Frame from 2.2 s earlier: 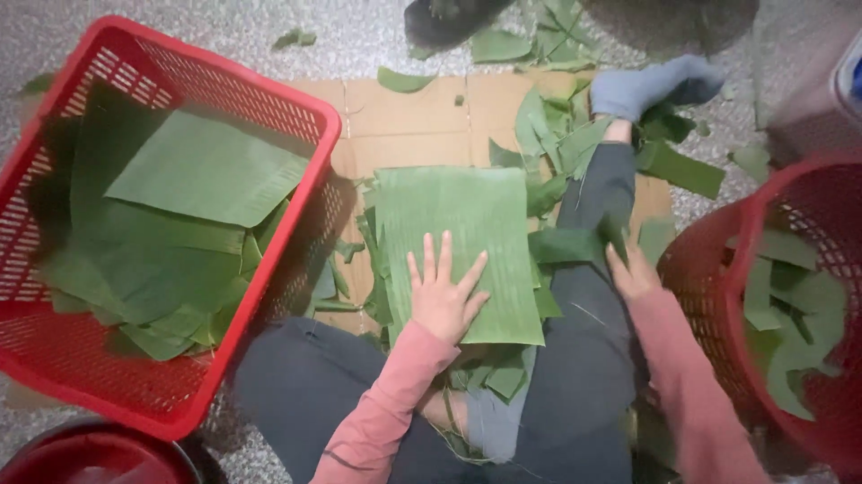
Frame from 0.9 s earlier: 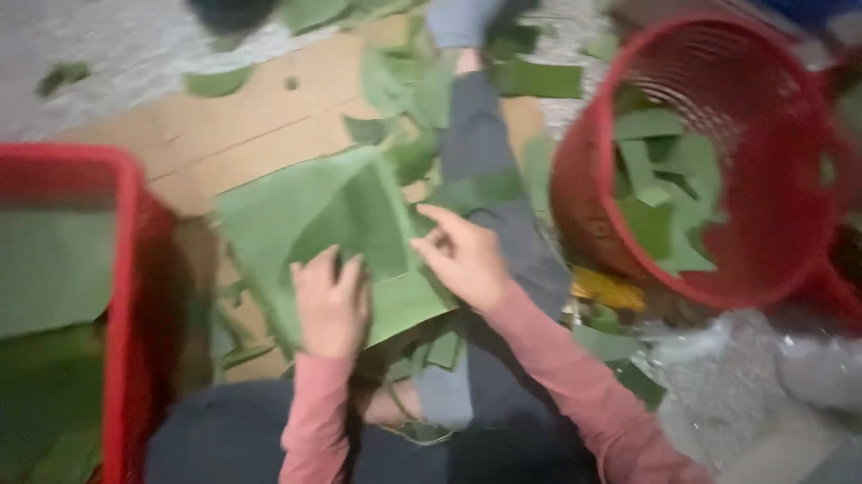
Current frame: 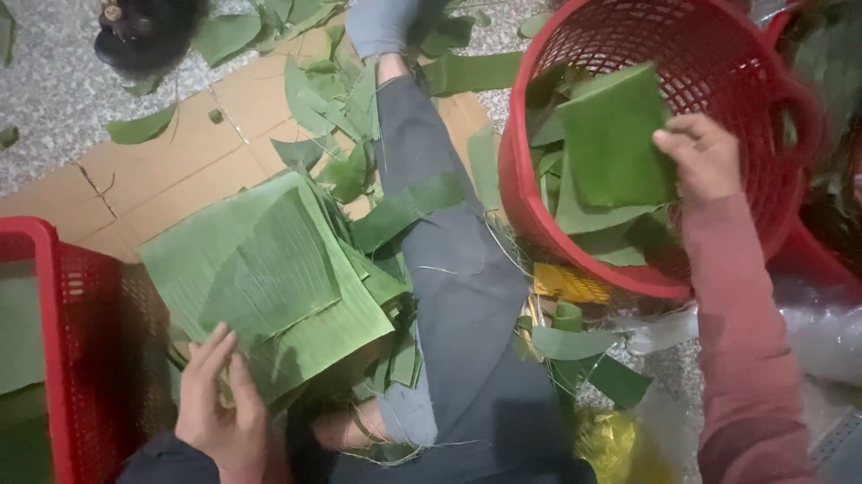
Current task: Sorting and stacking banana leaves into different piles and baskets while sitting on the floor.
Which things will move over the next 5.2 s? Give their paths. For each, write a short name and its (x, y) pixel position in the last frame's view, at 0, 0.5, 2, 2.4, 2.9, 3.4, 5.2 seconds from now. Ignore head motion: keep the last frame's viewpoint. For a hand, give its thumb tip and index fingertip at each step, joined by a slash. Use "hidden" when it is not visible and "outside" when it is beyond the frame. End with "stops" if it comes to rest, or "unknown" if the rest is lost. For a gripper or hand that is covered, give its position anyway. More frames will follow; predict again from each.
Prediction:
glossy squarish banana leaf: (614, 137) (725, 85) (248, 280) (274, 271) stops
left hand: (238, 361)/(228, 341) (397, 386)/(386, 339) (169, 314)/(97, 286) (309, 281)/(289, 246) (303, 298)/(276, 257) (310, 298)/(282, 258) (448, 398)/(389, 311)
right hand: (665, 141)/(668, 125) (761, 119)/(772, 99) (334, 230)/(335, 231) (347, 231)/(349, 225) (592, 163)/(596, 144) (564, 190)/(553, 145) (567, 367)/(545, 319)

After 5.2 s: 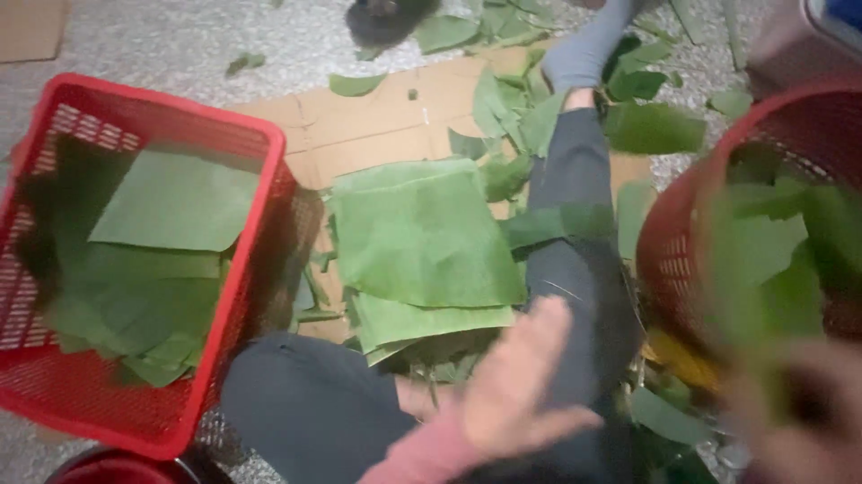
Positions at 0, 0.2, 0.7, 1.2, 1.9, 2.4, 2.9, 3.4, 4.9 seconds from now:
broad bright green banana leaf with slanted edge: (741, 276) (535, 285) (486, 317) (433, 236) (394, 238) (404, 242) stops
yellow-green split banana leaf piece: hidden hidden hidden hidden hidden hidden hidden (806, 165) (519, 319)
left hand: (577, 408)/(555, 307) (579, 399)/(575, 326) (409, 303)/(404, 326) (427, 242)/(416, 205) (438, 266)/(472, 253) (435, 270)/(474, 263) (440, 281)/(470, 260) (438, 279)/(469, 259) (475, 356)/(481, 325)
right hand: (695, 438)/(687, 383) (564, 447)/(578, 435) (588, 325)/(578, 298) (492, 215)/(498, 205) (482, 246)/(487, 217) (557, 238)/(558, 217) (722, 221)/(725, 194) outside (556, 362)/(554, 352)

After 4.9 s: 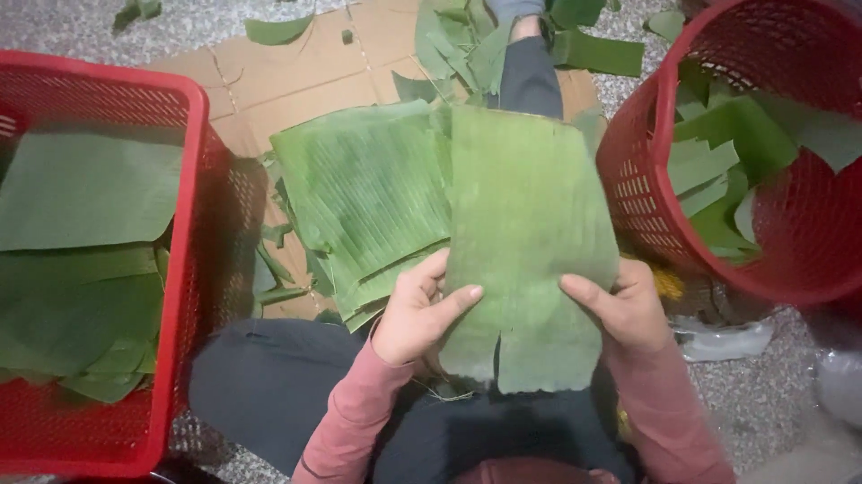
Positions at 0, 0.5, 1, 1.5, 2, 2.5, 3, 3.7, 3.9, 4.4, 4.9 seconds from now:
broad bright green banana leaf with slanted edge: (374, 195) (374, 195) (374, 195) (374, 195) (379, 188) (260, 147) (289, 105) (378, 174) (379, 169) (465, 222) (465, 351)
yellow-green split banana leaf piece: (525, 249) (524, 350) (527, 351) (521, 290) (606, 251) (447, 176) (384, 204) (366, 202) (361, 202) (345, 200) (345, 200)
left hand: (488, 292)/(489, 260) (462, 278)/(477, 236) (486, 285)/(493, 271) (466, 262)/(445, 216) (389, 231)/(390, 202) (233, 214)/(234, 192) (297, 225)/(281, 190) (389, 251)/(395, 212) (386, 254)/(375, 218) (421, 296)/(412, 263) (395, 318)/(423, 301)
right hand: (564, 287)/(560, 278) (566, 320)/(555, 314) (612, 337)/(576, 326) (606, 282)/(600, 264) (675, 232)/(680, 210) (404, 210)/(393, 206) (373, 248)/(371, 212) (436, 184)/(441, 177) (441, 182)/(442, 172) (528, 283)/(531, 259) (573, 290)/(524, 293)

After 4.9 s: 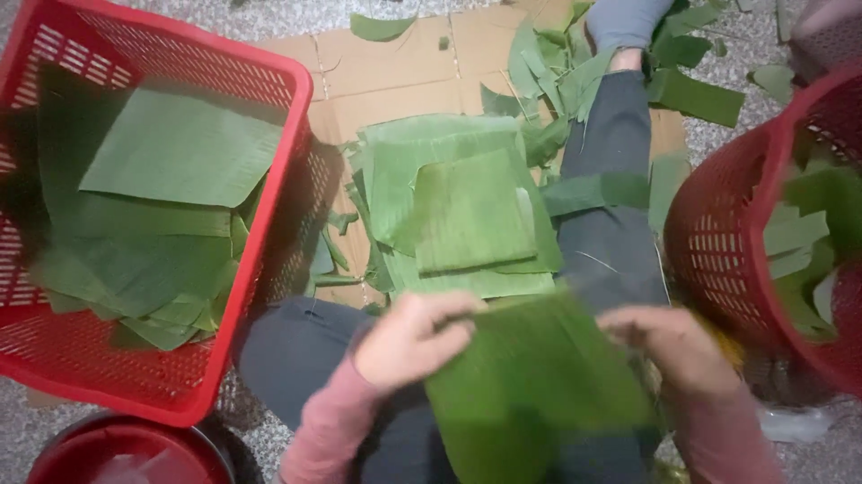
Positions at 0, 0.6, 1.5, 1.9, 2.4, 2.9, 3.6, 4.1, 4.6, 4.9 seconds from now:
broad bright green banana leaf with slanted edge: (536, 383) (474, 197) (443, 205) (443, 205) (443, 205) (443, 205) (443, 205) (443, 205) (443, 205) hidden
large ribbed banana leaf sheet: (132, 272) (132, 272) (132, 272) (132, 272) (132, 272) (132, 272) (119, 255) outside (356, 459) (416, 210)
left hand: (457, 333)/(488, 321) (498, 220)/(485, 173) (505, 241)/(500, 191) (508, 234)/(503, 188) (482, 218)/(463, 167) (166, 274)/(99, 280) (112, 294)/(119, 301) outside outside (451, 239)/(454, 218)
right hand: (645, 340)/(588, 332) (521, 190)/(526, 184) outside outside (635, 186)/(646, 149) (607, 236)/(622, 211) (606, 244)/(619, 219) (529, 298)/(564, 230) (529, 380)/(553, 336) (534, 266)/(533, 251)

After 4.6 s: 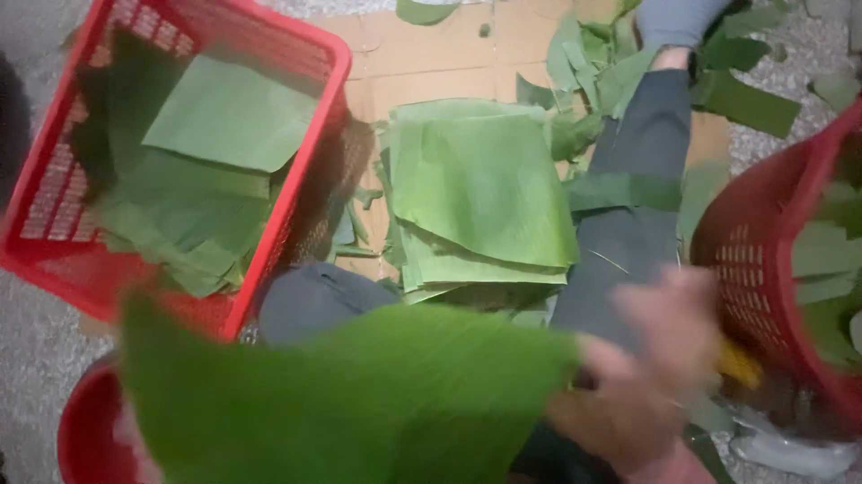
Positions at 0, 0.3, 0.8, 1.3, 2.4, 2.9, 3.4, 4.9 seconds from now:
large ribbed banana leaf sheet: (350, 397) (440, 195) (464, 193) (460, 200) stops
dark green rectangular banana leaf piece: hidden hidden hidden hidden (844, 408) (587, 365) (572, 357) (584, 317)
left hand: outside/(249, 458) (464, 221)/(468, 200) (507, 242)/(507, 195) (504, 248)/(497, 198) (590, 351)/(574, 250) (576, 360)/(583, 343) (548, 332)/(551, 332) (502, 362)/(508, 340)
right hand: (531, 371)/(559, 331) (550, 264)/(550, 248) (541, 268)/(541, 258) outside outside (640, 374)/(654, 342) (615, 359)/(625, 393) (575, 362)/(577, 326)

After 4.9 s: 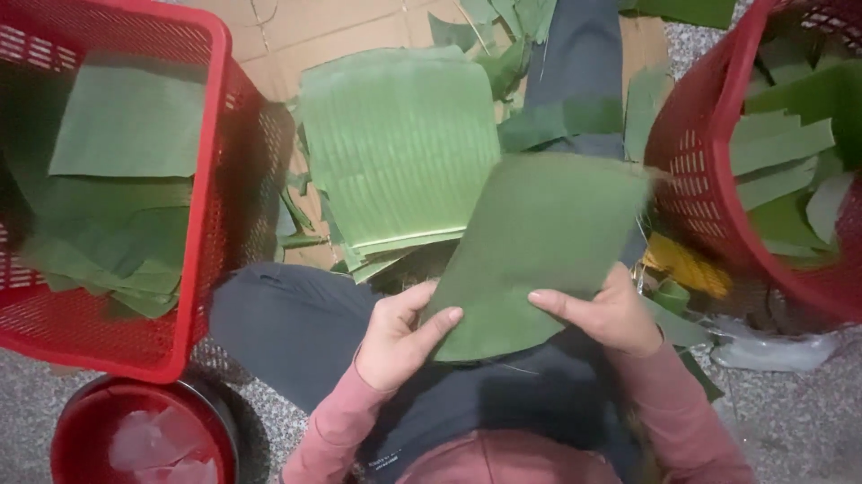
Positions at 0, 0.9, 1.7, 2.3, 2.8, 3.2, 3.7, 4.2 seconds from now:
dark green rectangular banana leaf piece: (539, 255) (399, 143) (429, 152) stops
narrow light green banana leaf strip: hidden hidden hidden hidden hidden (843, 43) (398, 193) (419, 167)
left hand: (459, 317)/(463, 293) (359, 109)/(334, 91) (421, 184)/(419, 143) (418, 188)/(411, 143) (419, 189)/(411, 143) (417, 191)/(405, 146) (407, 178)/(409, 161) (387, 166)/(390, 147)
right hand: (539, 303)/(537, 265) (426, 102)/(419, 88) (473, 110)/(497, 107) (810, 107)/(809, 73) (787, 73)/(812, 36) outside (440, 263)/(401, 248) (434, 197)/(446, 170)

